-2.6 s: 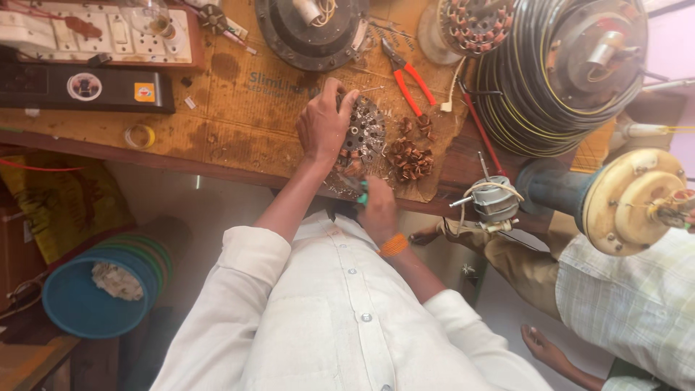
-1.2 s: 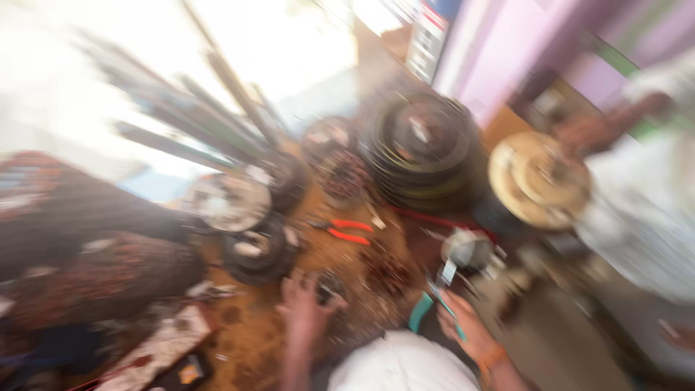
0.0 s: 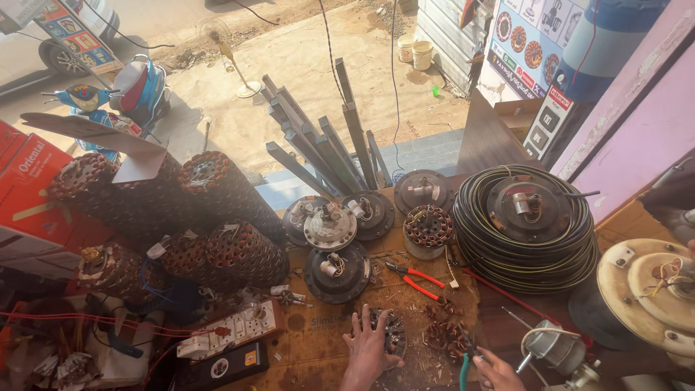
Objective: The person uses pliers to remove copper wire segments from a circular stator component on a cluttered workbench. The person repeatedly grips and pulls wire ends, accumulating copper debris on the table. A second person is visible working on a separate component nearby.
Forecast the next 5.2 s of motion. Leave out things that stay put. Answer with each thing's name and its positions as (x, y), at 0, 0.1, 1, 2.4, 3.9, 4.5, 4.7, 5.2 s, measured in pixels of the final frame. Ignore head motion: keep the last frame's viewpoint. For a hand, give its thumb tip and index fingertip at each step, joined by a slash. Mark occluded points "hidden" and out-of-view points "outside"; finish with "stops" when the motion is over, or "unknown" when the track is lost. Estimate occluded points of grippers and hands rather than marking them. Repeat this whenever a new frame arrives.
teal-handled pliers: (469, 354) (467, 355) hidden (448, 352) (428, 368) (423, 368) (428, 366) (426, 360)
round slotted metal stator with shaft: (384, 331) (382, 332) (389, 335) (385, 333) (394, 335) stops
left hand: (399, 369)/(385, 312) (400, 368)/(384, 310) (391, 374)/(392, 312) (360, 333)/(359, 328) (382, 307)/(382, 315) (378, 306)/(377, 309) (380, 312)/(379, 314) (382, 310)/(381, 311)

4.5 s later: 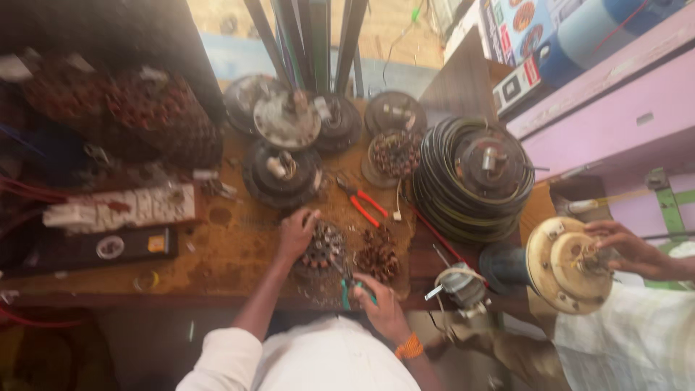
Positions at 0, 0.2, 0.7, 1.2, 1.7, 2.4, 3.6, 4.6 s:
teal-handled pliers: (347, 280) (351, 278) (354, 274) (347, 278) (350, 281) (354, 302) (347, 279) (330, 294)
round slotted metal stator with shaft: (321, 247) (322, 247) (325, 243) (324, 246) (325, 246) (334, 256) (325, 251) (311, 251)
left hand: (317, 210)/(313, 212) (316, 216)/(313, 216) (319, 214)/(317, 215) (327, 221)/(327, 216) (328, 224)/(329, 218) (340, 230)/(341, 224) (324, 227)/(326, 222) (318, 222)/(318, 218)
right hand: (356, 287)/(356, 274) (365, 284)/(360, 274) (364, 281)/(361, 269) (361, 283)/(357, 267) (349, 291)/(354, 273) (352, 309)/(359, 302) (351, 292)/(350, 274) (326, 307)/(332, 297)

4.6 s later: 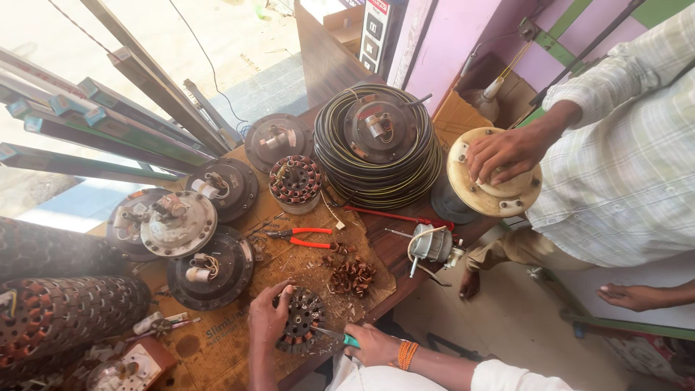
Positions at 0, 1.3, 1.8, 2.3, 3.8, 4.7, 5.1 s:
teal-handled pliers: (344, 338) hidden (316, 313) (441, 277) (336, 314) stops
round slotted metal stator with shaft: (300, 317) hidden (276, 297) (294, 300) (300, 301) stops
right hand: (347, 353)/(347, 339) (322, 304)/(320, 301) (333, 283)/(333, 279) (428, 303)/(416, 292) (342, 319)/(334, 307) (339, 313)/(328, 317) (337, 308)/(333, 321)

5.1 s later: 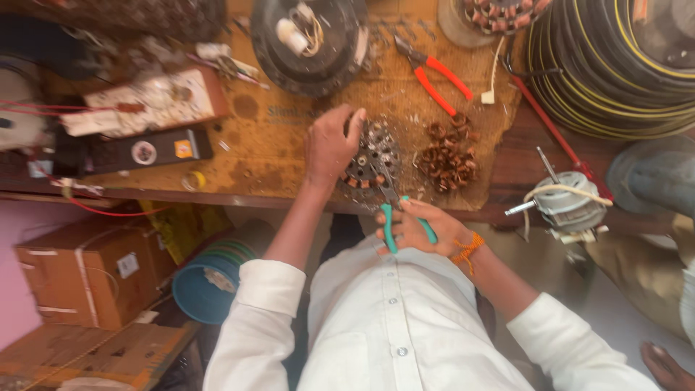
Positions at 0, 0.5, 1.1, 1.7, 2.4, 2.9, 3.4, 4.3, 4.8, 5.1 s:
teal-handled pliers: (392, 203) (393, 205) (389, 216) (424, 209) (404, 214) (395, 216) (386, 218) (388, 215) (436, 199) (438, 195)
round slotted metal stator with shaft: (368, 155) (364, 150) (362, 154) (364, 159) (359, 154) (365, 166) (355, 172) (359, 166) (354, 165) (348, 163)
left hand: (359, 111)/(350, 116) (353, 107)/(346, 115) (362, 112)/(347, 116) (364, 112)/(357, 110) (328, 126)/(338, 119) (359, 124)/(356, 123) (360, 134)/(356, 129) (363, 127)/(351, 123) (347, 126)/(354, 118) (325, 133)/(331, 113)
right hand: (402, 203)/(386, 207) (402, 220)/(379, 206) (398, 221)/(380, 219) (416, 221)/(409, 208) (413, 227)/(417, 200) (398, 230)/(398, 207) (381, 227)/(387, 200) (380, 222)/(388, 205) (419, 205)/(421, 201) (443, 195)/(457, 176)

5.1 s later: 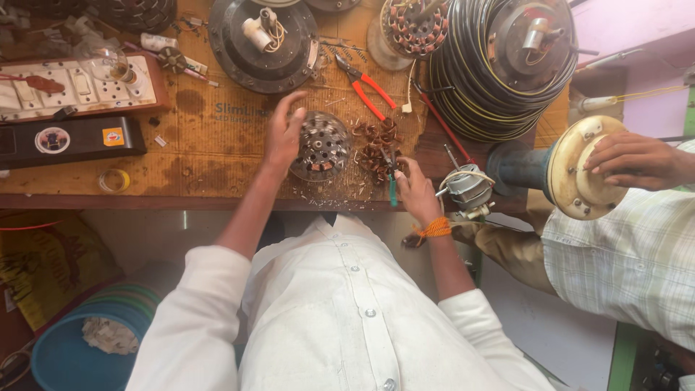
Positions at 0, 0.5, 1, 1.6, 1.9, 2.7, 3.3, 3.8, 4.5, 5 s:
teal-handled pliers: (392, 176) (358, 185) (349, 188) (353, 188) (359, 186) (371, 190) (354, 190) (357, 199) (355, 201) (351, 203)
small copper wire coil: hidden hidden hidden hidden hidden (329, 167) (331, 167) (335, 171) (347, 163) (338, 168)
left hand: (303, 112)/(307, 98) (298, 104)/(305, 106) (310, 110)/(310, 105) (314, 111)/(312, 104) (312, 109)/(310, 104) (299, 114)/(298, 111) (313, 117)/(316, 109) (321, 114)/(324, 108) (329, 111)/(329, 105) (319, 115)/(318, 109)
right hand: (398, 173)/(404, 161) (362, 192)/(361, 174) (347, 198)/(346, 173) (356, 197)/(358, 189) (350, 185)/(353, 181) (380, 200)/(382, 184) (355, 201)/(355, 182) (355, 207)/(362, 203) (360, 206)/(352, 210) (350, 209)/(347, 210)

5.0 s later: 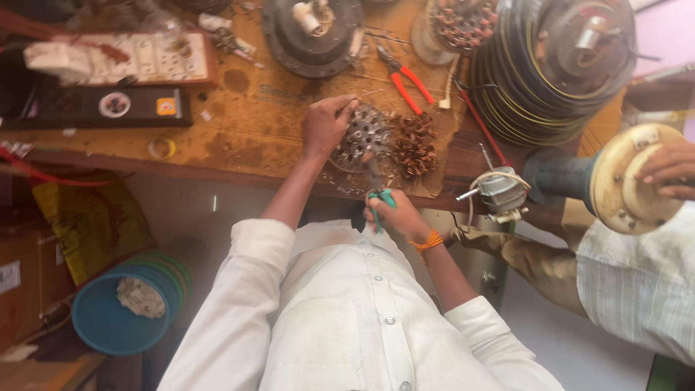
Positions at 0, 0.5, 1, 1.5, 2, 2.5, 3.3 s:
teal-handled pliers: (378, 193) (447, 186) (455, 173) (465, 163) (476, 141) (281, 210) (473, 100)
round slotted metal stator with shaft: (361, 136) (367, 139) (368, 131) (294, 155) (243, 236) (247, 256) (232, 203)
small copper wire coil: (367, 157) (448, 152) hidden hidden hidden hidden hidden
left hand: (354, 103)/(353, 97) (380, 121)/(362, 91) (380, 164)/(384, 98) (258, 155)/(282, 111) (191, 278)/(225, 194) (195, 301)/(226, 208) (178, 246)/(218, 162)
right hand: (377, 199)/(373, 201) (435, 183)/(445, 189) (457, 179)/(462, 170) (481, 168)/(470, 159) (451, 175)/(419, 153) (340, 204)/(327, 190) (487, 100)/(471, 108)

